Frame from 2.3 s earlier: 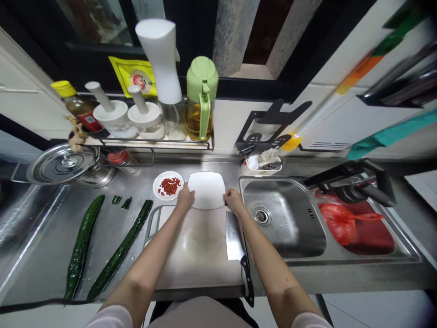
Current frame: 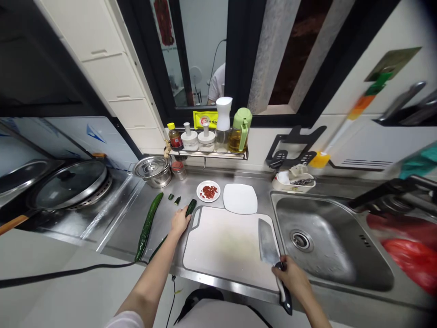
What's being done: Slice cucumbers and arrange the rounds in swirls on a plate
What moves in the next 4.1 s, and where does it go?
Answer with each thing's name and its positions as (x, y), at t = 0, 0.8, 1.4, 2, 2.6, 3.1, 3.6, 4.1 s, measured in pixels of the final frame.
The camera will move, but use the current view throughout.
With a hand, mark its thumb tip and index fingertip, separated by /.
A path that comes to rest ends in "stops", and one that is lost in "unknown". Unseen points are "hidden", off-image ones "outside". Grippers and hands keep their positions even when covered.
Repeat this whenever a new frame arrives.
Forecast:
long trimmed cucumber: (171, 234) (188, 249) (191, 248) stops
black-handled kitchen knife: (272, 255) (269, 256) (249, 252) (235, 248) (236, 250) (237, 252) (234, 250) (232, 248)
left hand: (189, 214)/(187, 206) (211, 248)/(216, 236) (220, 240)/(224, 235) (223, 246)/(227, 239) stops
right hand: (276, 266)/(279, 263) (272, 263)/(274, 260) (253, 256)/(252, 262) (241, 254)/(240, 254) (241, 259)/(240, 260) (244, 265)/(242, 264) (239, 258)/(238, 259) (238, 257)/(236, 256)

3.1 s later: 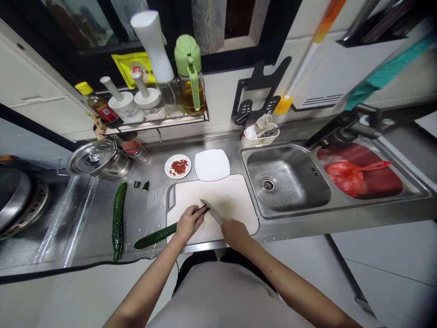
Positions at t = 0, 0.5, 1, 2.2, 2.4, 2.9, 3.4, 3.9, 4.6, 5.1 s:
black-handled kitchen knife: (216, 216) (214, 214) (212, 213) (220, 207) (221, 208) (226, 206) (226, 204) (217, 202) (211, 211) (210, 211)
round cucumber slice: hidden hidden hidden (203, 203) (198, 204) (180, 188) stops
left hand: (202, 215)/(206, 208) (202, 215)/(205, 208) (202, 215)/(206, 208) (203, 203)/(203, 199) (205, 204)/(205, 203) (181, 188)/(181, 187) (180, 188)/(180, 186) (196, 207)/(198, 203) (201, 214)/(205, 208) (201, 213)/(205, 208)
right hand: (224, 226)/(223, 224) (219, 221)/(219, 221) (218, 220)/(217, 219) (229, 208)/(220, 198) (228, 210)/(220, 200) (235, 209)/(229, 200) (235, 208)/(230, 199) (221, 209)/(223, 210) (217, 218)/(216, 215) (217, 219)/(215, 216)

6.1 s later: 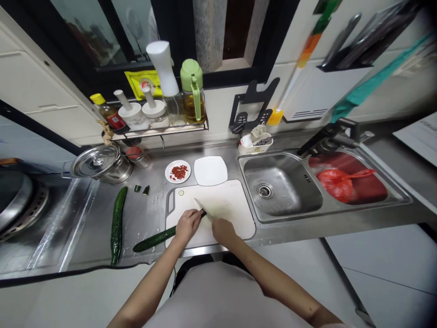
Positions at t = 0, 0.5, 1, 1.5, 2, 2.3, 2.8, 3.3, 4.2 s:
black-handled kitchen knife: (208, 215) (207, 214) (215, 211) (219, 211) (217, 220) (220, 216) (226, 215) (225, 212) (226, 204)
round cucumber slice: hidden hidden (205, 205) (205, 205) (201, 217) (194, 205) (185, 192) stops
left hand: (199, 216)/(204, 211) (199, 216)/(203, 211) (191, 208)/(193, 205) (196, 202)/(197, 197) (204, 217)/(205, 219) (196, 205)/(197, 207) (181, 192)/(183, 189) (180, 192)/(181, 189) (182, 195)/(182, 192)
right hand: (214, 223)/(213, 221) (214, 223)/(212, 221) (226, 215)/(220, 210) (230, 212)/(221, 201) (226, 218)/(217, 208) (231, 216)/(221, 206) (239, 217)/(230, 205) (238, 215)/(229, 203) (233, 211)/(230, 207)

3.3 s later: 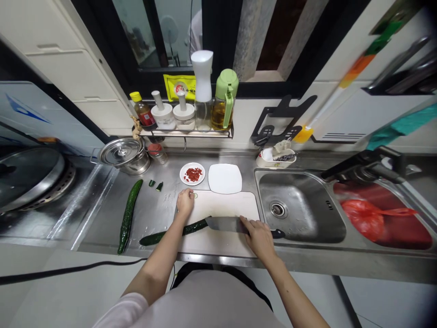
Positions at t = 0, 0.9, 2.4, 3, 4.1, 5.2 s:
black-handled kitchen knife: (235, 225) (238, 217) (218, 225) (219, 227) (217, 225) (226, 215)
left hand: (191, 194)/(193, 192) (193, 198)/(194, 195) (208, 223)/(212, 220) (208, 223)/(212, 221) (208, 223)/(212, 220) (195, 205)/(197, 203)
right hand: (248, 231)/(241, 217) (244, 226)/(241, 221) (224, 238)/(223, 235) (226, 241)/(223, 238) (224, 238)/(221, 236) (238, 222)/(231, 211)

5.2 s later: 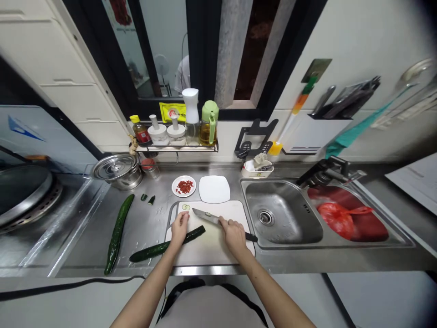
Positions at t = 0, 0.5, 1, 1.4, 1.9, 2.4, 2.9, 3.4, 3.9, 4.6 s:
black-handled kitchen knife: (216, 221) (218, 222) (225, 226) (226, 225) (225, 225) (227, 220) (217, 224) (209, 232) (209, 232) (212, 237)
round cucumber slice: (199, 213) (202, 216) (190, 210) stops
left hand: (187, 214)/(189, 212) (203, 215)/(204, 213) (190, 211)/(190, 211) (186, 208)/(187, 205) (188, 207)/(188, 207) (181, 204)/(182, 203) (197, 229)/(201, 226) (199, 232)/(203, 228) stops
right hand: (227, 227)/(221, 218) (226, 224)/(219, 212) (235, 230)/(229, 217) (237, 232)/(231, 218) (236, 231)/(231, 218) (232, 225)/(231, 219) (221, 231)/(220, 230) (215, 238)/(215, 238) (217, 243)/(215, 244) (219, 249)/(217, 249)

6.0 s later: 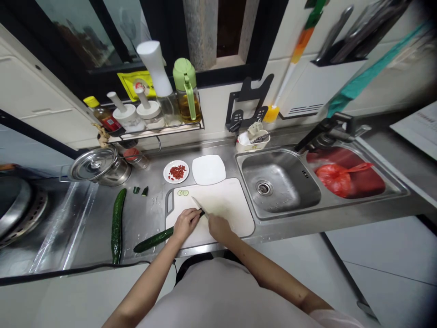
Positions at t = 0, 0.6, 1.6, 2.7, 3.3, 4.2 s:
black-handled kitchen knife: (204, 212) (204, 211) (212, 203) (221, 207) (223, 207) (223, 203)
round cucumber slice: hidden hidden (196, 200) (187, 193) stops
left hand: (198, 215)/(202, 211) (198, 216)/(202, 211) (194, 199)/(194, 193) (183, 193)/(186, 189) (184, 193)/(184, 189) (181, 194)/(182, 192)
right hand: (212, 221)/(210, 221) (212, 220)/(212, 220) (221, 204)/(212, 195) (232, 211)/(225, 201) (233, 212)/(226, 202) (231, 207)/(227, 201)

